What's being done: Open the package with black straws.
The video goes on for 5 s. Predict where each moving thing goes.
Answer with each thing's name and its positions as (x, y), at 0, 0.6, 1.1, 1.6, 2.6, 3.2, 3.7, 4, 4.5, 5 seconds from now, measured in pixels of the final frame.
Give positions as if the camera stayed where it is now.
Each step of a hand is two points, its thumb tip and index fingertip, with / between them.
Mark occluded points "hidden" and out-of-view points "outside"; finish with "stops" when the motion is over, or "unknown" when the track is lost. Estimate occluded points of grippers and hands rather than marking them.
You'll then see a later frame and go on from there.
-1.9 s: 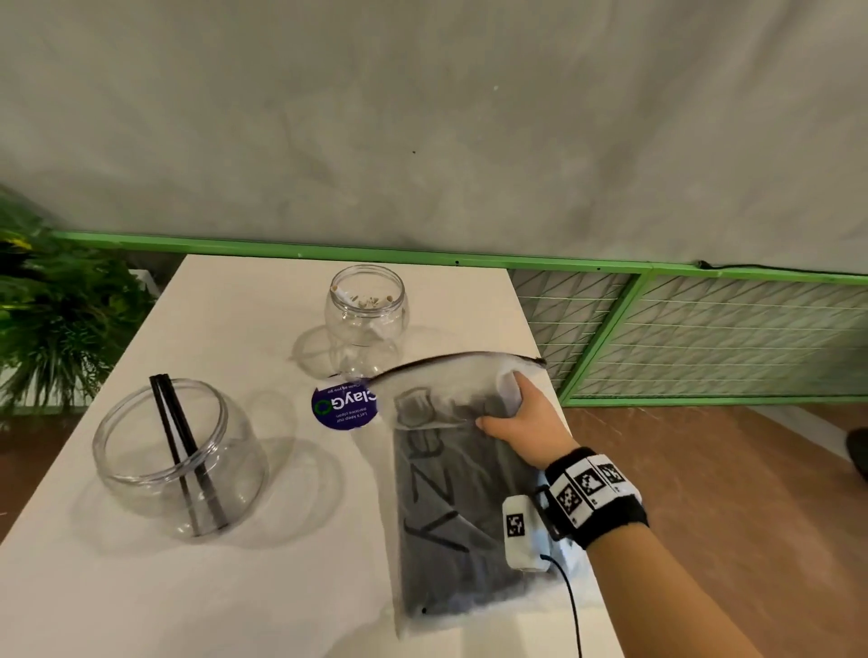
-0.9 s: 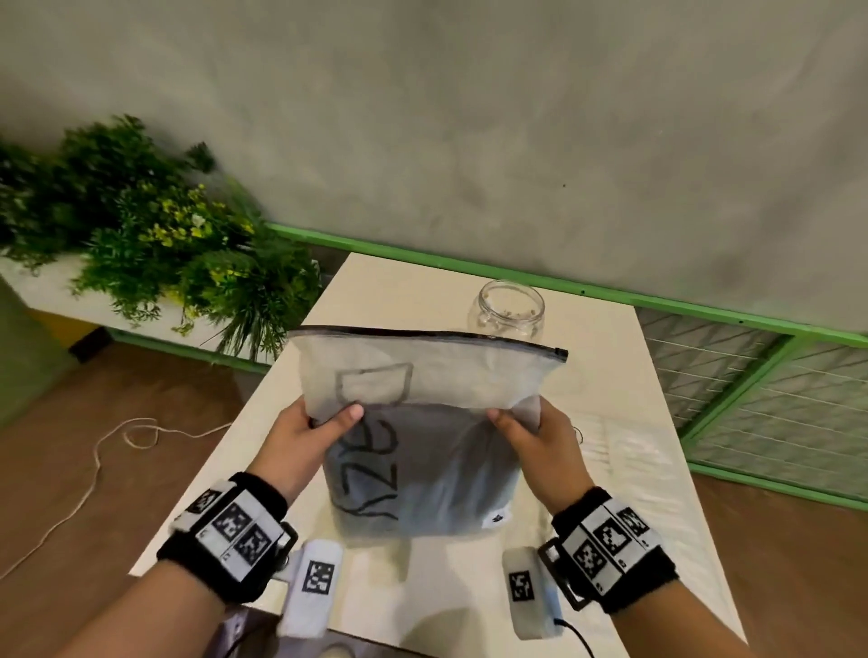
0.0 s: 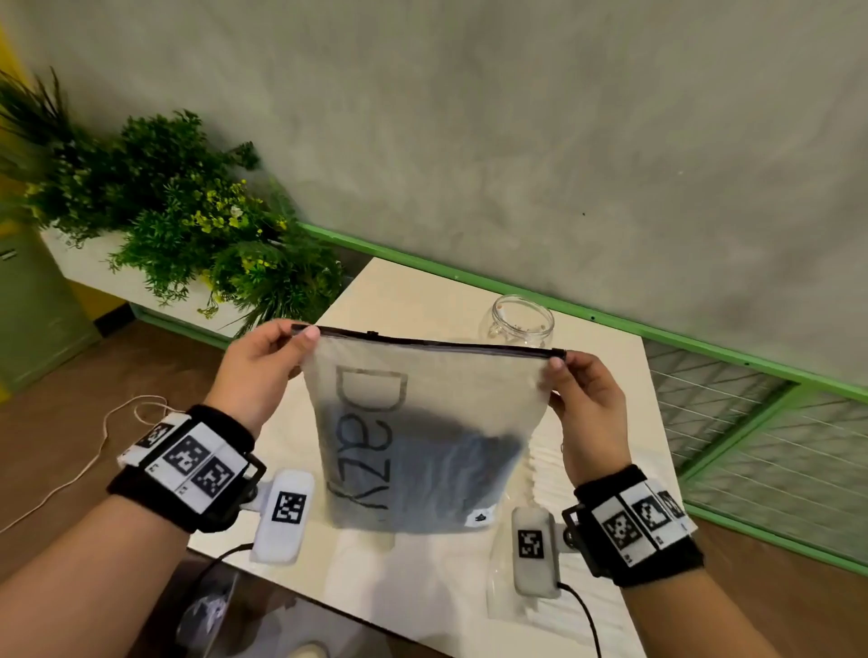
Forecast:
frosted zip bag of black straws: (423, 429) (442, 440) (446, 443) (425, 435) (445, 443) (432, 446) (431, 442) (431, 444) (427, 452) (426, 462)
left hand: (313, 327)/(319, 333) (562, 371)/(558, 357) (409, 333)/(408, 333) (304, 329)/(306, 323) (506, 371)/(491, 361) (419, 375)/(455, 359) (420, 381)/(442, 340) (404, 402)/(407, 336) (392, 384)/(417, 351) (390, 427)/(412, 365)
right hand: (553, 361)/(557, 362) (549, 383)/(554, 385) (567, 377)/(574, 375) (562, 369)/(569, 369) (547, 374)/(553, 372) (499, 404)/(491, 394) (466, 378)/(490, 393) (488, 393)/(476, 389) (509, 416)/(483, 430) (520, 443)/(471, 432)

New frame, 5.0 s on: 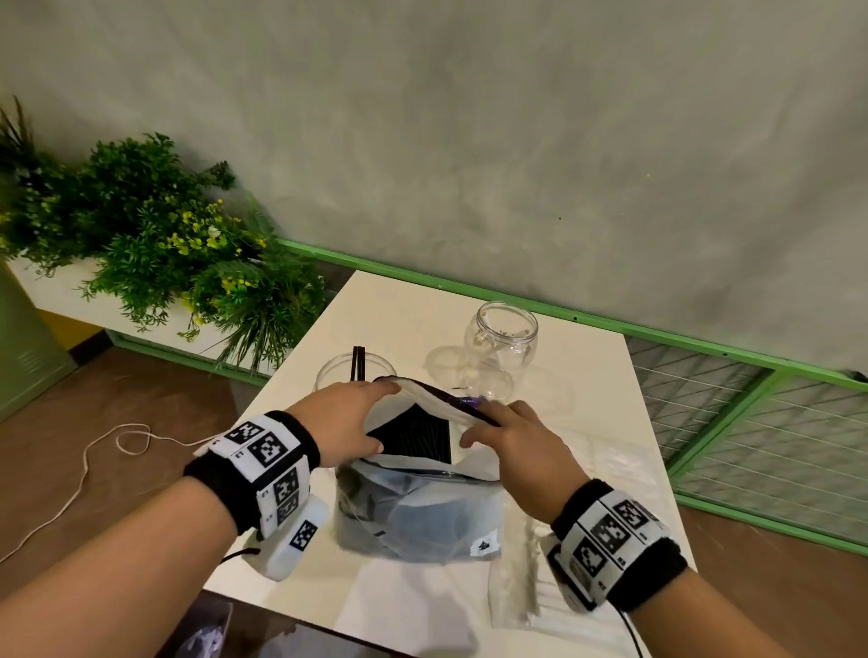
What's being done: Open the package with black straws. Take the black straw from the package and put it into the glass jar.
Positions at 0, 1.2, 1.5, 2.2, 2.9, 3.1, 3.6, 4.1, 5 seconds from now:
frosted zip bag of black straws: (419, 475) (417, 493) (408, 498) (409, 501) (414, 504) (414, 507) (406, 508) (413, 497) (412, 503)
left hand: (382, 443)/(400, 379) (407, 460)/(393, 443) (377, 437)/(377, 434) (395, 430)/(404, 440) (403, 436)/(426, 421) (387, 437)/(410, 437) (358, 491)/(369, 451) (388, 464)/(365, 450) (404, 459)/(358, 488)
right hand: (511, 449)/(462, 442) (466, 482)/(445, 426) (463, 479)/(429, 437) (459, 480)/(426, 442) (453, 480)/(423, 441) (457, 484)/(427, 447) (461, 480)/(438, 453) (428, 504)/(461, 430) (451, 503)/(462, 488)

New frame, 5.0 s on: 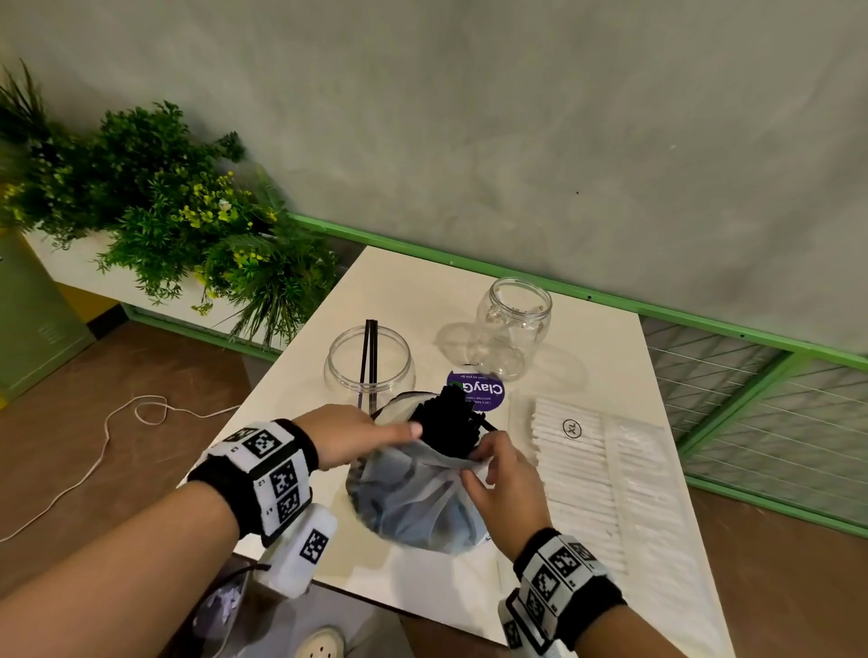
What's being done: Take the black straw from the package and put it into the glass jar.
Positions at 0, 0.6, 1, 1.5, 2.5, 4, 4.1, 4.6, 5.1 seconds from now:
frosted zip bag of black straws: (425, 472) (418, 440) (433, 448) (417, 441) (416, 445) (413, 442) (415, 442) (426, 442) (450, 449)
left hand: (417, 429)/(372, 457) (391, 443)/(373, 430) (397, 453)/(408, 405) (388, 446)/(408, 417) (378, 456)/(388, 451) (383, 454)/(357, 375) (383, 450)/(364, 370) (400, 439)/(401, 370) (406, 443)/(429, 387)
right hand: (463, 473)/(474, 459) (444, 451)/(441, 445) (449, 447)/(474, 411) (419, 439)/(443, 368) (427, 449)/(418, 441) (405, 476)/(410, 420) (406, 476)/(412, 417) (414, 466)/(417, 441) (485, 409)/(508, 362)

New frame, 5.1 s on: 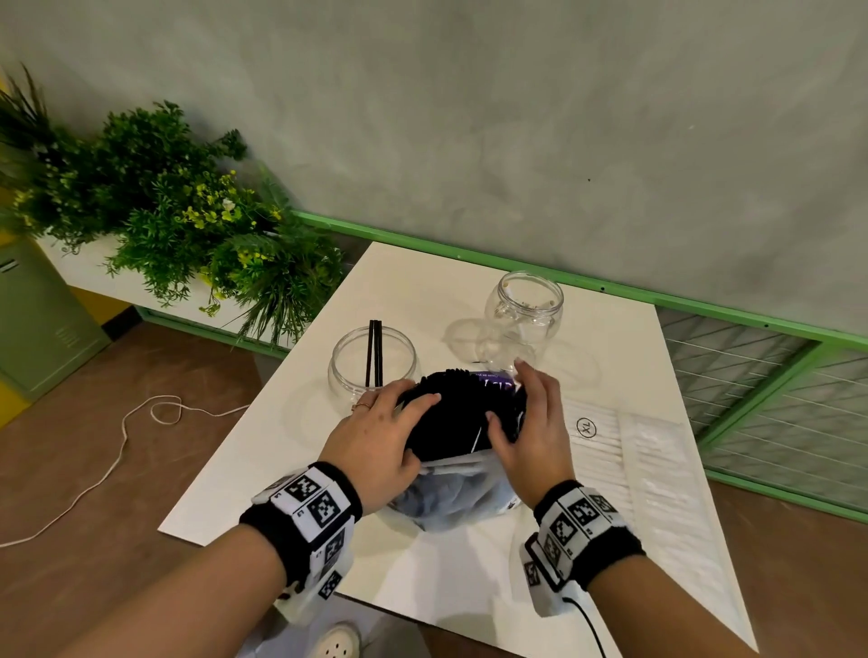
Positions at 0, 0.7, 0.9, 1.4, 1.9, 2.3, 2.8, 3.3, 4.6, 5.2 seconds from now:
frosted zip bag of black straws: (457, 456) (465, 455) (475, 452) (462, 452) (436, 453) (434, 454) (425, 450) (437, 445) (452, 453) (458, 458)
left hand: (412, 451)/(435, 391) (485, 441)/(482, 356) (490, 436)/(491, 351) (435, 412)/(449, 363) (388, 402)/(401, 368) (398, 420)/(371, 369) (392, 445)/(370, 379) (420, 439)/(397, 453) (387, 445)/(376, 448) (393, 453)/(424, 401)
right hand: (493, 413)/(517, 364) (498, 403)/(481, 377) (500, 410)/(486, 382) (491, 419)/(491, 384) (487, 392)/(483, 363) (486, 389)/(476, 364) (409, 525)/(409, 445) (434, 494)/(434, 493) (488, 429)/(505, 402) (520, 416)/(505, 384)

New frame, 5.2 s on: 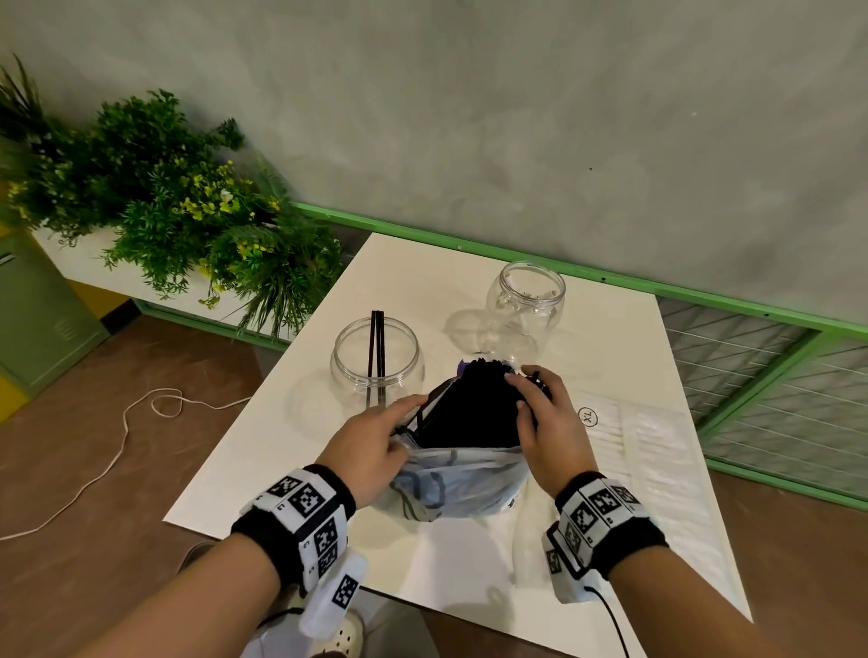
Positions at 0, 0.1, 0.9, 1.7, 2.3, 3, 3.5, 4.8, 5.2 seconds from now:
left hand: (397, 442)/(428, 391) (397, 440)/(426, 391) (426, 434)/(425, 420) (426, 421)/(426, 409) (424, 444)/(424, 399) (415, 446)/(438, 403) (422, 452)/(438, 406) (429, 451)/(440, 407) (431, 446)/(439, 402)
right hand: (524, 405)/(508, 374) (520, 403)/(513, 371) (457, 490)/(469, 472) (452, 491)/(419, 473) (459, 453)/(478, 409) (448, 458)/(453, 428) (500, 418)/(519, 373) (451, 471)/(455, 422) (445, 455)/(452, 439)

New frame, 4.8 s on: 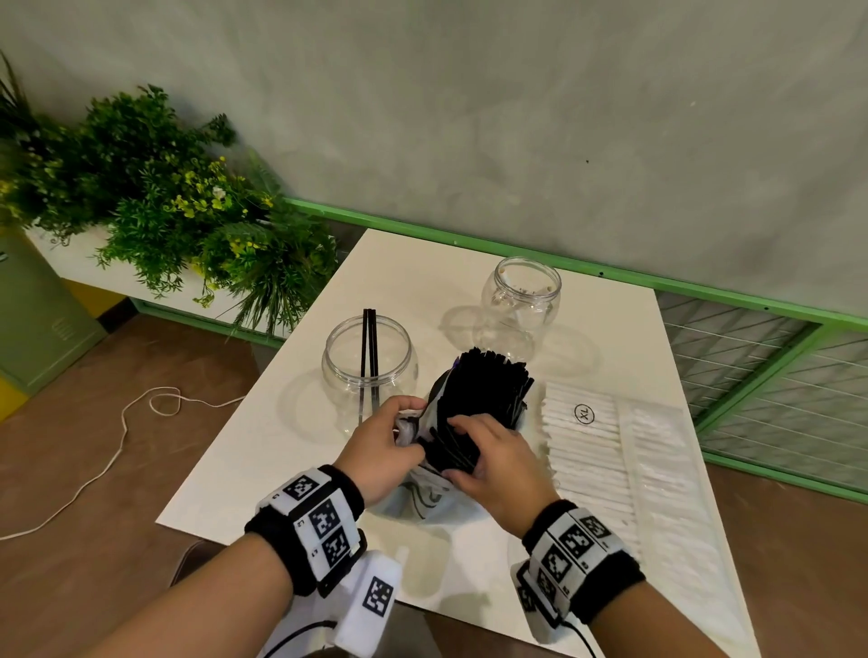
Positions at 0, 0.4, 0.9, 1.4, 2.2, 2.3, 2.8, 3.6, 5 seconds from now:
frosted zip bag of black straws: (458, 438) (456, 439) (460, 447) (461, 440) (456, 447) (456, 451) (454, 454) (456, 442) (448, 460)
left hand: (420, 452)/(431, 407) (421, 447)/(429, 403) (421, 442)/(424, 405) (415, 452)/(426, 403) (427, 429)/(418, 420) (425, 431)/(415, 428) (419, 440)/(407, 439) (408, 462)/(394, 457) (403, 444)/(418, 431)
right hand: (443, 472)/(447, 422) (437, 456)/(444, 439) (512, 412)/(513, 369) (449, 459)/(440, 427) (450, 451)/(458, 454) (482, 429)/(488, 428) (462, 456)/(464, 441) (459, 474)/(488, 390) (482, 474)/(480, 466)

